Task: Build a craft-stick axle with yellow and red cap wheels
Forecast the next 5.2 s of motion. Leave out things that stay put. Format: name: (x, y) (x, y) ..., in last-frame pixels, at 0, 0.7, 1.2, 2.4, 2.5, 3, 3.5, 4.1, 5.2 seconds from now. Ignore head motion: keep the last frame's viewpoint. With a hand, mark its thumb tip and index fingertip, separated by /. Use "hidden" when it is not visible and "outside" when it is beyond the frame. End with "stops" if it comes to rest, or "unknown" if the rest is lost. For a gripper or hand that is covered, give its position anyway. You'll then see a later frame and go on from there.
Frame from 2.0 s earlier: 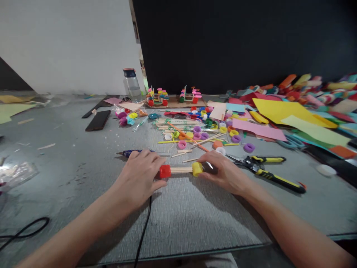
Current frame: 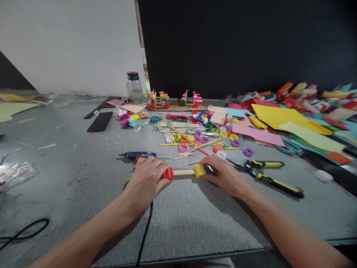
red cap wheel with wooden sticks: (173, 173) (174, 172) (174, 172) (188, 171) (189, 171) (170, 175) (171, 174) (172, 174) (173, 170)
left hand: (170, 179)/(169, 174) (169, 181)/(170, 170) (167, 180)/(170, 163) (189, 172)/(183, 173) (189, 172)/(183, 176) (185, 172)/(183, 176) (189, 170)/(184, 176) (189, 170)/(185, 175) (171, 174)/(169, 162)

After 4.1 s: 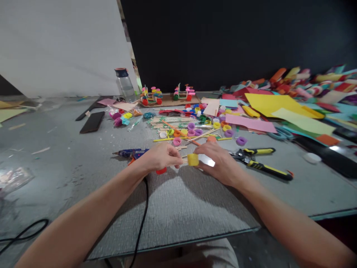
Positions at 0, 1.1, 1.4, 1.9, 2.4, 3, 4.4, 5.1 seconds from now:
left hand: (182, 164)/(178, 168) (164, 169)/(162, 157) (160, 172)/(155, 172) (161, 173)/(156, 176) (162, 171)/(158, 174) (162, 171)/(158, 173) (167, 167)/(166, 156) (182, 167)/(178, 172)

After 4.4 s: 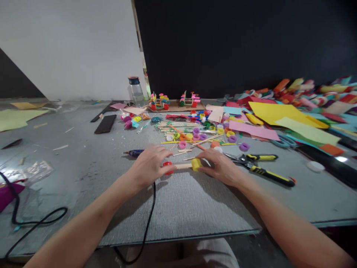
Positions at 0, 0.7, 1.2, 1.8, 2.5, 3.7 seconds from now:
yellow cap wheel: (196, 165) (196, 161) (196, 163) (197, 164) (198, 156) (192, 167)
red cap wheel with wooden sticks: (173, 167) (172, 173) (172, 178) (172, 178) (171, 176) (125, 149)
left hand: (174, 167)/(173, 157) (187, 168)/(184, 172) (191, 170)/(186, 175) (191, 169)/(185, 176) (191, 167)/(186, 175) (122, 128)/(134, 129)
right hand: (198, 167)/(196, 161) (199, 166)/(195, 158) (199, 167)/(193, 160) (198, 167)/(191, 161) (201, 161)/(196, 151) (175, 156)/(177, 161)

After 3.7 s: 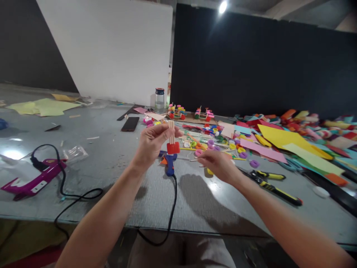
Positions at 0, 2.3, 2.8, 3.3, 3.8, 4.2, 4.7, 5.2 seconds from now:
red cap wheel with wooden sticks: (173, 144) (185, 134) (185, 134) (185, 134) (187, 134) (196, 140) (184, 169) (194, 169)
blue hot glue gun: (170, 161) (235, 165) (235, 164) (235, 163) (237, 167) (236, 161) (248, 146) (273, 152)
left hand: (178, 128)/(180, 130) (186, 146)/(193, 144) (186, 147)/(194, 145) (186, 147)/(193, 145) (188, 147)/(195, 145) (189, 147)/(195, 146) (193, 171)/(187, 172) (192, 162)/(190, 161)
right hand: (197, 159)/(197, 164) (226, 184)/(218, 175) unknown

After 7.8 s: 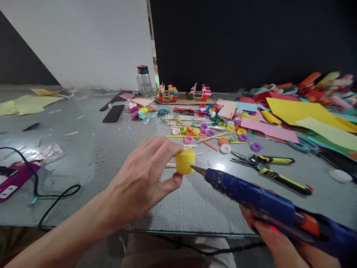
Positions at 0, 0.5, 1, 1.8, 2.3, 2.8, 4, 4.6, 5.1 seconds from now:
yellow cap wheel: (185, 162) (183, 163) (182, 165) (182, 164) (181, 164) (178, 165) (98, 160) (1, 167) (128, 160)
red cap wheel with wooden sticks: (170, 165) (170, 165) (170, 165) (170, 165) (170, 165) (170, 165) (170, 165) (148, 166) (161, 149)
blue hot glue gun: (271, 208) (271, 209) (271, 209) (271, 209) (270, 208) (268, 205) hidden (133, 141) (133, 141)
left hand: (176, 167)/(185, 154) (172, 169)/(182, 155) (170, 170)/(181, 156) (168, 170)/(181, 157) (167, 171)/(180, 158) (165, 172)/(176, 158) (101, 169)/(94, 156) (47, 174)/outside (131, 171)/(124, 154)

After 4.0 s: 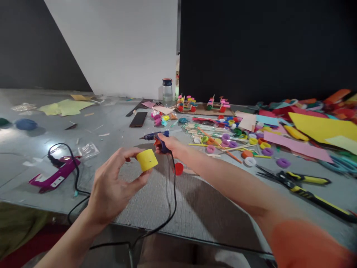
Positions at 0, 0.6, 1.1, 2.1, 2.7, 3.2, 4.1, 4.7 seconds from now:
yellow cap wheel: (147, 159) (111, 156) (178, 161) (215, 174) (213, 174) (212, 176) (205, 171) (194, 166)
red cap wheel with wooden sticks: (183, 170) (183, 169) (200, 154) (256, 147) (249, 150) (241, 151) (229, 151) (216, 162)
left hand: (145, 168)/(143, 155) (125, 166)/(103, 137) (176, 172)/(174, 156) (213, 180)/(211, 169) (217, 182)/(214, 167) (218, 183)/(211, 171) (207, 178)/(203, 166) (196, 170)/(194, 167)

